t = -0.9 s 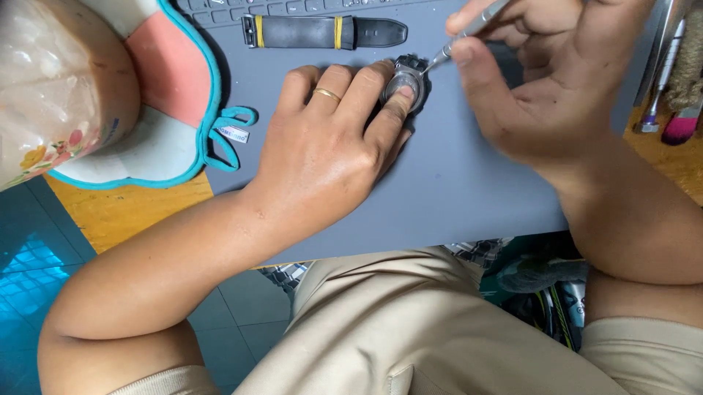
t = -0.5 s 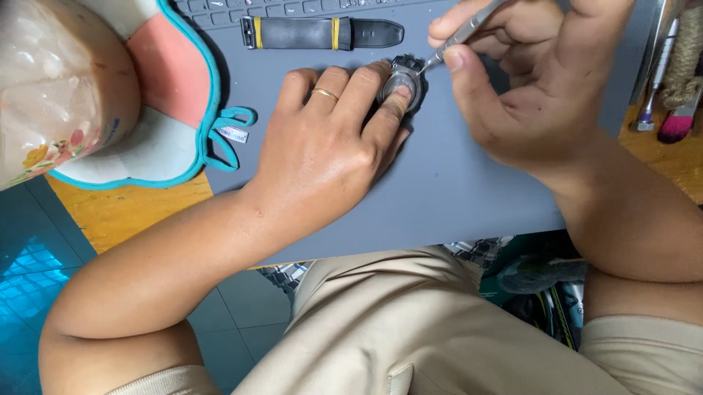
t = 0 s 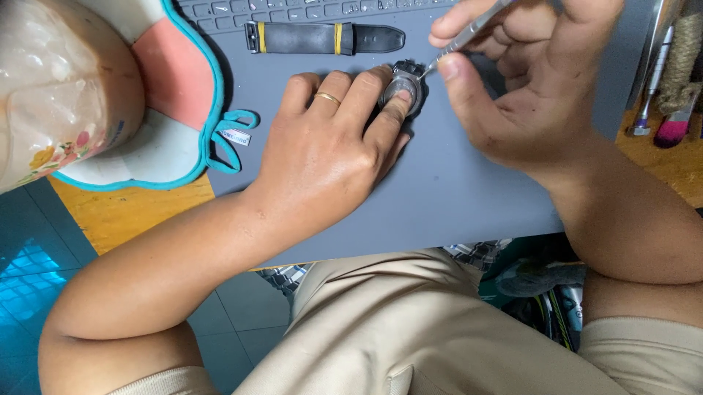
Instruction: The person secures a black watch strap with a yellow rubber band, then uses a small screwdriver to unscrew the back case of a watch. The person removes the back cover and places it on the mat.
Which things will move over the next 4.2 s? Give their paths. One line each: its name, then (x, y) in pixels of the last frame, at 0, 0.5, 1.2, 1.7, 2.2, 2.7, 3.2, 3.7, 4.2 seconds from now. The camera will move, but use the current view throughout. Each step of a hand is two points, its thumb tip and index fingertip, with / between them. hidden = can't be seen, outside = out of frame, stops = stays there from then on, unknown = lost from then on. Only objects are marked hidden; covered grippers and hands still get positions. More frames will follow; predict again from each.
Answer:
right hand: (451, 57)/outside (443, 72)/(508, 2) (463, 44)/outside (467, 38)/outside (459, 47)/outside (460, 45)/outside (462, 40)/outside (444, 56)/(503, 6) (443, 65)/(476, 20)

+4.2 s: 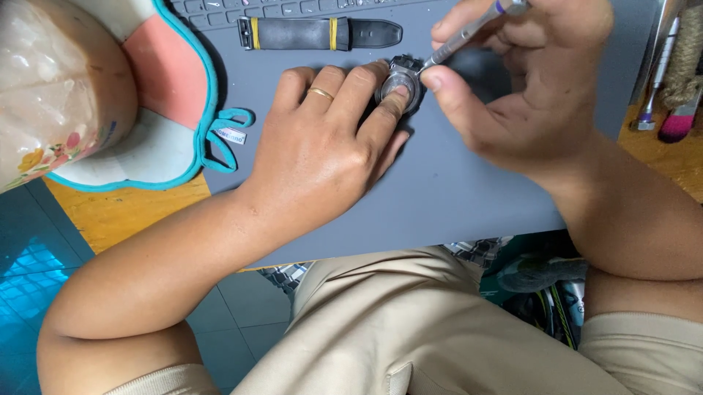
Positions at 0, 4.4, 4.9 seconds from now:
round metal watch back cover: (399, 88) (466, 7) outside
left hand: (406, 124)/(399, 83) (444, 26)/(446, 35) (428, 12)/(445, 8)

